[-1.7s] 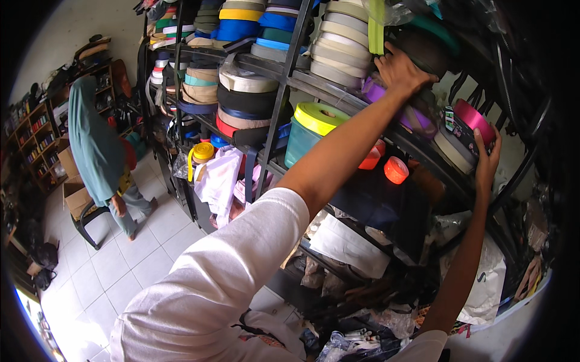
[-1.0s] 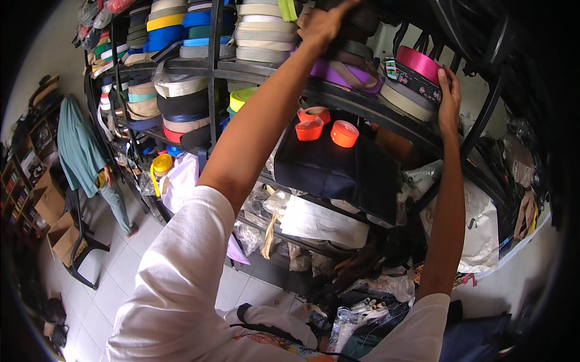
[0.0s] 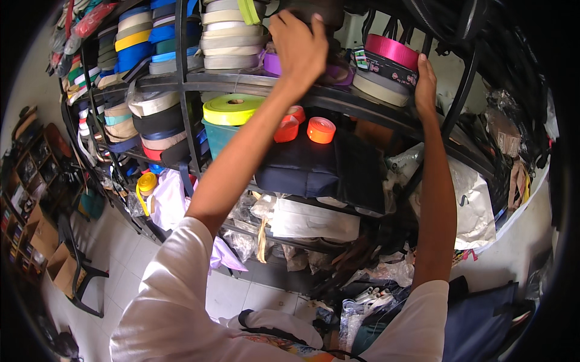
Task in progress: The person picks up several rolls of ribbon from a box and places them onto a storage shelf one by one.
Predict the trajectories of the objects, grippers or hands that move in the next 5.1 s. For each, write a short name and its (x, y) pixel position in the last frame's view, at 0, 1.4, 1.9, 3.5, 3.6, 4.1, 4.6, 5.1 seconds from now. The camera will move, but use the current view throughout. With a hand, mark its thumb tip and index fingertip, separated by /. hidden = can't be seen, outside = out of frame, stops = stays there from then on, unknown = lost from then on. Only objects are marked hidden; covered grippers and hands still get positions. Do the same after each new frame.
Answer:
left hand: (316, 19)/(293, 15) (393, 43)/(356, 36) (380, 24)/(352, 33) (82, 313)/(82, 309) (80, 317)/(80, 314) (48, 326)/(49, 325) unknown
right hand: (423, 55)/(415, 53) (414, 57)/(416, 53) (408, 56)/(411, 52) (89, 309)/(90, 307) (87, 311)/(88, 309) (55, 310)/(56, 310) unknown

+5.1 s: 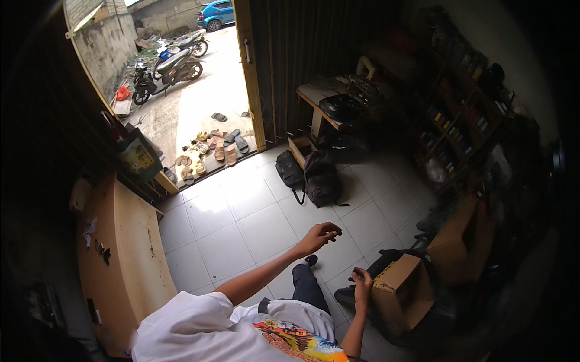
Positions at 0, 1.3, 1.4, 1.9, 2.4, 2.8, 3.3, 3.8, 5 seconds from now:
olive green ribbon roll: hidden hidden hidden (457, 234) (457, 234) (449, 237) (450, 240) (457, 240) (471, 233)
left hand: (333, 231)/(337, 229) (446, 168)/(443, 173) (452, 174)/(449, 180) (475, 196)/(472, 200) (457, 228)/(457, 230) (446, 234)/(452, 236) (446, 238)/(451, 239) (459, 235)/(457, 238) (473, 232)/(466, 240)
right hand: (352, 272)/(352, 267) (442, 194)/(442, 197) (447, 199)/(446, 202) (460, 221)/(458, 223) (438, 239)/(434, 244) (440, 241)/(437, 246) (452, 236)/(449, 242) (457, 235)/(452, 244) (474, 225)/(470, 234)

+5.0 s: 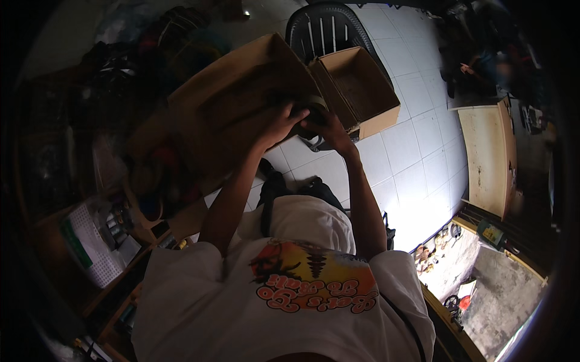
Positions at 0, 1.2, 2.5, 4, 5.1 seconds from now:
olive green ribbon roll: (312, 113) (483, 147) (486, 38) outside hidden
left hand: (307, 112)/(301, 108) (486, 135)/(477, 137) (485, 31)/(481, 34) outside unknown
right hand: (305, 124)/(306, 111) (487, 148)/(485, 147) (492, 39)/(489, 37) unknown

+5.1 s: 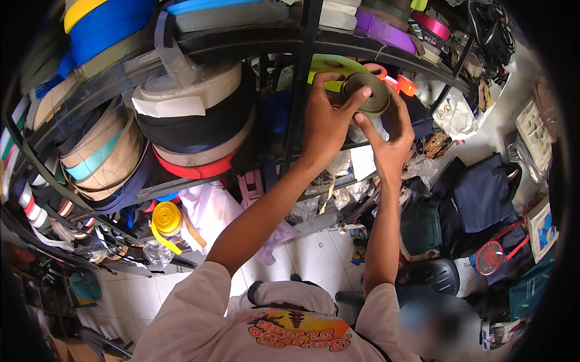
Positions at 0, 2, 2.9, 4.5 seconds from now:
left hand: (368, 92)/(344, 83) (174, 328)/(172, 324) outside unknown
right hand: (357, 115)/(386, 87) (182, 327)/(174, 324) outside unknown

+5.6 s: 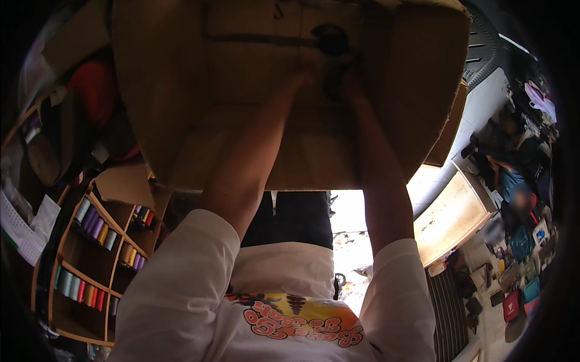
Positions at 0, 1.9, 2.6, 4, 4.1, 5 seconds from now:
brown ribbon roll: (336, 83) (403, 166) (498, 228) (442, 291) (442, 290) (473, 266)
left hand: (318, 78)/(316, 69) (372, 214)/(355, 120) (506, 308)/(532, 227) (448, 311)/(445, 300) (449, 309)/(446, 299) (480, 279)/(479, 267)
right hand: (339, 73)/(345, 65) (394, 219)/(413, 161) (501, 308)/(516, 250) (438, 310)/(439, 298) (440, 309)/(440, 297) (473, 283)/(472, 276)

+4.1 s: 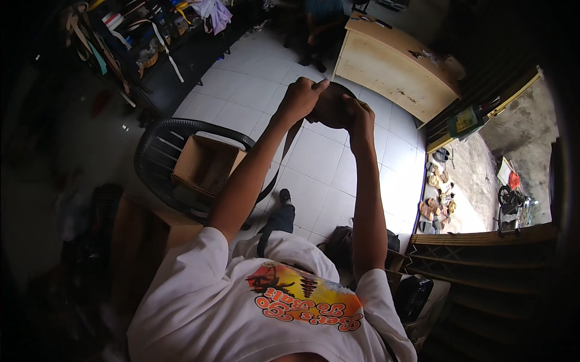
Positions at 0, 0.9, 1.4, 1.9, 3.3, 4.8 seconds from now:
brown ribbon roll: (333, 105) (354, 36) (321, 12) outside outside outside
left hand: (331, 82)/(317, 102) (352, 23)/(347, 33) (320, 0)/(316, 10) outside outside outside
right hand: (350, 94)/(345, 100) (366, 28)/(363, 35) (330, 4)/(327, 14) outside outside outside

